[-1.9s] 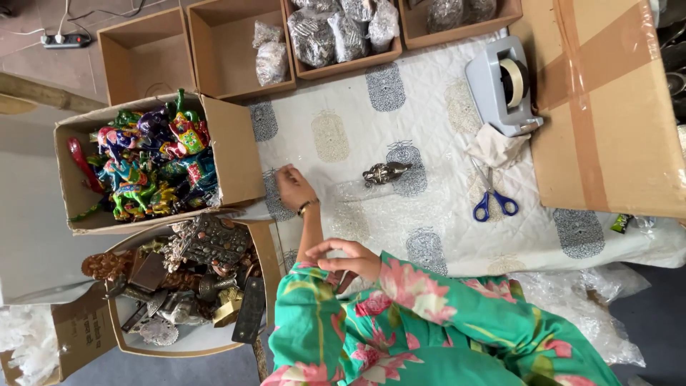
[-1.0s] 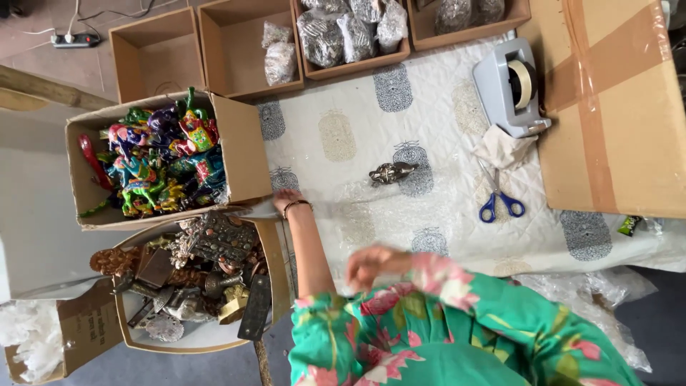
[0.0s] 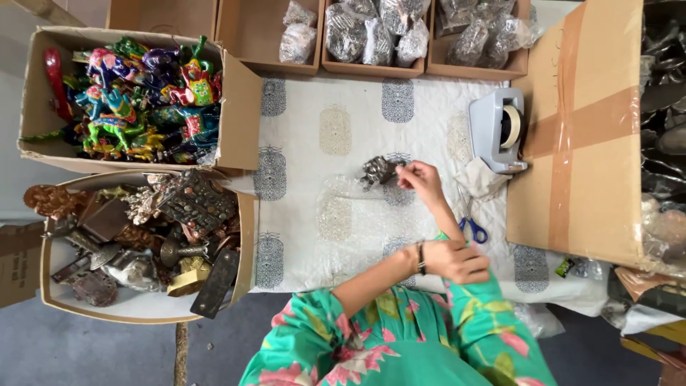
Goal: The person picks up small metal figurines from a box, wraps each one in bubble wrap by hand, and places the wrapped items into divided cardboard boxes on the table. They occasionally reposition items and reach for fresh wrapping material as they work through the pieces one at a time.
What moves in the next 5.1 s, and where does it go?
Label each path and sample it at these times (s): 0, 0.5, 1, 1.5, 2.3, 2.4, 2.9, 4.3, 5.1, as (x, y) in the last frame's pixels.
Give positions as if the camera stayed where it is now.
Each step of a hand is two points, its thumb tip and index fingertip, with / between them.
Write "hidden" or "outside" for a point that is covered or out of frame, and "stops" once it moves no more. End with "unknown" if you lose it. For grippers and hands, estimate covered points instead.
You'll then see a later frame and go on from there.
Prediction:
dark metal lion figurine: (382, 170) (371, 153) (371, 153) (371, 153) (365, 154) (361, 154) (369, 155) (435, 128) (383, 216)
left hand: (471, 264)/(471, 265) (461, 266)/(467, 239) (477, 270)/(493, 274) (452, 269)/(457, 261) (450, 243)/(454, 216) (455, 247)/(469, 221) (470, 240)/(462, 224) (448, 276)/(455, 272) (352, 242)/(341, 207)
right hand: (393, 179)/(399, 184) (457, 159)/(453, 167) (403, 182)/(407, 179) (475, 159)/(468, 160) (362, 160)/(377, 135) (351, 167)/(370, 131) (358, 165)/(380, 133) (456, 123)/(424, 121) (396, 219)/(408, 204)

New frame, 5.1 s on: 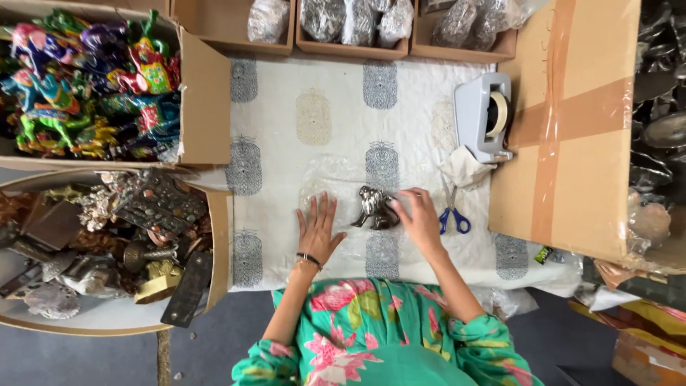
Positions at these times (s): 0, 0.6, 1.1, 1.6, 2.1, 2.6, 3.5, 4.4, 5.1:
clear bubble wrap sheet: (359, 204) (361, 206) (363, 206) (365, 203) (366, 205) (367, 205) (365, 217) stops
left hand: (343, 234)/(330, 199) (350, 250)/(340, 213) (372, 273)/(385, 246) (383, 238)/(378, 218) (376, 228)/(369, 220) (371, 218)/(364, 216) (359, 271)/(354, 261) (348, 251)/(344, 250) (328, 246)/(329, 253)
right hand: (389, 209)/(400, 192) (400, 274)/(405, 231) (410, 258)/(403, 243) (392, 227)/(391, 218) (395, 227)/(398, 219) (387, 218)/(392, 209) (373, 236)/(368, 209) stops

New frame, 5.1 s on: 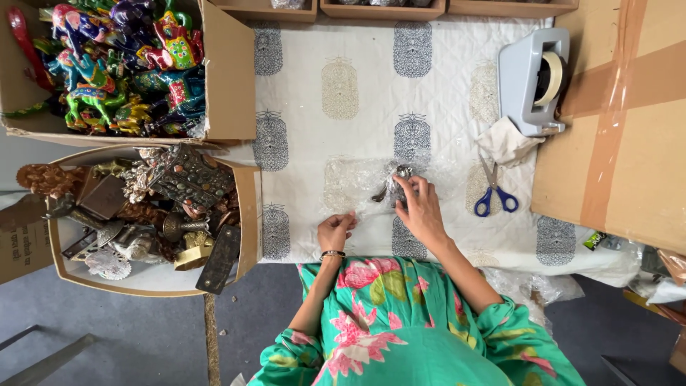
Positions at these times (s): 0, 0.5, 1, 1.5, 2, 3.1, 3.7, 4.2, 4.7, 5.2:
clear bubble wrap sheet: (388, 187) (384, 186) (386, 187) (386, 186) (385, 186) (390, 181) (389, 180) (390, 178) (391, 169) (390, 166)
left hand: (352, 213)/(353, 220) (329, 222)/(326, 226) (289, 180)/(287, 177) (301, 186)/(297, 182) (291, 160)/(291, 153) (389, 189)/(384, 187) (389, 194)/(384, 186) (392, 196)/(389, 189) (394, 199)/(388, 197) (394, 197)/(388, 196)
right hand: (399, 204)/(398, 177) (397, 204)/(399, 175) (397, 203)/(397, 175) (398, 203)/(400, 175) (396, 204)/(397, 176) (397, 194)/(392, 195) (401, 193)/(399, 195) stops

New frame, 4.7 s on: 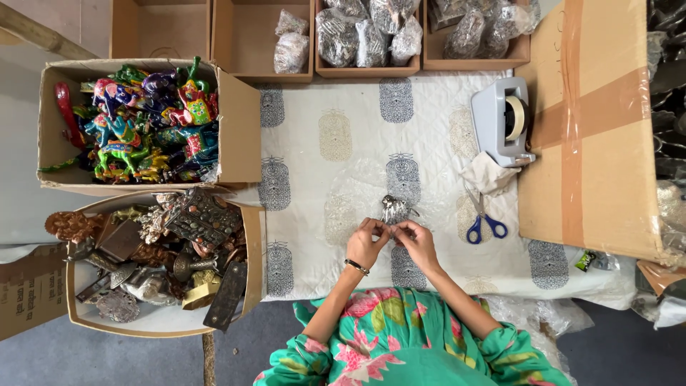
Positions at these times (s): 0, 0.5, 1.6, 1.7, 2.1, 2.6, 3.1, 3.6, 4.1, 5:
clear bubble wrap sheet: (386, 204) (384, 200) (385, 199) (384, 199) (384, 200) (382, 199) (386, 200) (386, 202) (391, 210) (401, 221)
left hand: (389, 232)/(384, 230) (389, 229)/(384, 229) (291, 213)/(286, 199) (294, 212)/(285, 200) (296, 215)/(291, 207) (347, 219)/(340, 211) (388, 218)/(381, 217) (362, 174)/(346, 156) (376, 189)/(367, 183) (403, 246)/(408, 235)
right hand: (395, 229)/(392, 229) (396, 228)/(393, 228) (399, 226)/(395, 225) (398, 226)/(395, 225) (401, 223)/(402, 220) (399, 214)/(407, 209) (400, 220)/(406, 216) (397, 236)/(392, 220) (397, 236)/(391, 218) (412, 222)/(417, 213)

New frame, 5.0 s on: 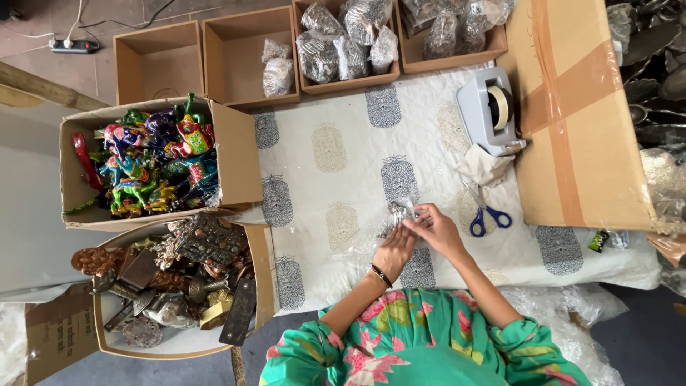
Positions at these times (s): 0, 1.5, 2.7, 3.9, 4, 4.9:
left hand: (406, 245)/(410, 233) (379, 241)/(372, 224) (365, 241)/(377, 235) (398, 232)/(391, 227) (399, 231)/(395, 222) (409, 228)/(403, 218)
right hand: (411, 220)/(416, 210) (414, 259)/(414, 217) (410, 259)/(416, 216) (416, 241)/(414, 229) (415, 238)/(414, 228) (416, 233)/(412, 224)

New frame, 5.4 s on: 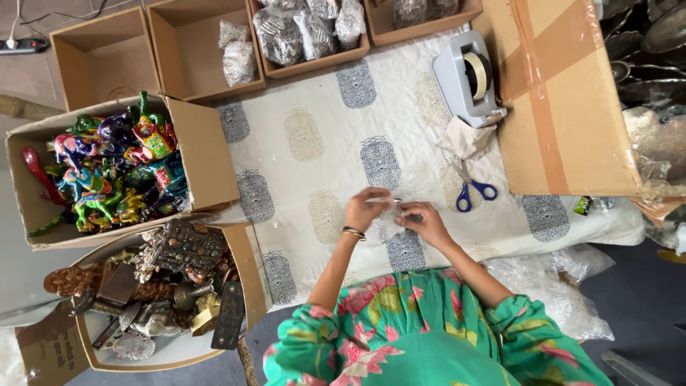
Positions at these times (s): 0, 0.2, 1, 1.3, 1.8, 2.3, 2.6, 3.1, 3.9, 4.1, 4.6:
dark metal lion figurine: (388, 210) (387, 211) (394, 210) (391, 210) (378, 208) (378, 221) (379, 226) (391, 224) stops
clear bubble wrap sheet: (389, 217) (387, 219) (398, 213) (395, 213) (379, 216) (378, 230) (380, 233) (390, 230) (385, 228) (384, 229) (391, 226)
left hand: (389, 204)/(383, 192) (377, 200)/(355, 181) (388, 215)/(379, 203) (385, 215)/(375, 204) (383, 213)/(368, 194) (377, 210)/(372, 197) (387, 217)/(358, 190) (377, 222)/(376, 202) (384, 232)/(381, 219) (383, 218)/(377, 219) (388, 227)/(371, 208)
right hand: (398, 220)/(400, 214) (398, 219)/(401, 214) (393, 223)/(434, 180) (393, 224)/(431, 176) (393, 225)/(394, 191) (394, 230)/(384, 202) (392, 230)/(389, 198) (398, 231)/(394, 199) (397, 230)/(391, 224) (398, 231)/(393, 226) (405, 217)/(406, 206)

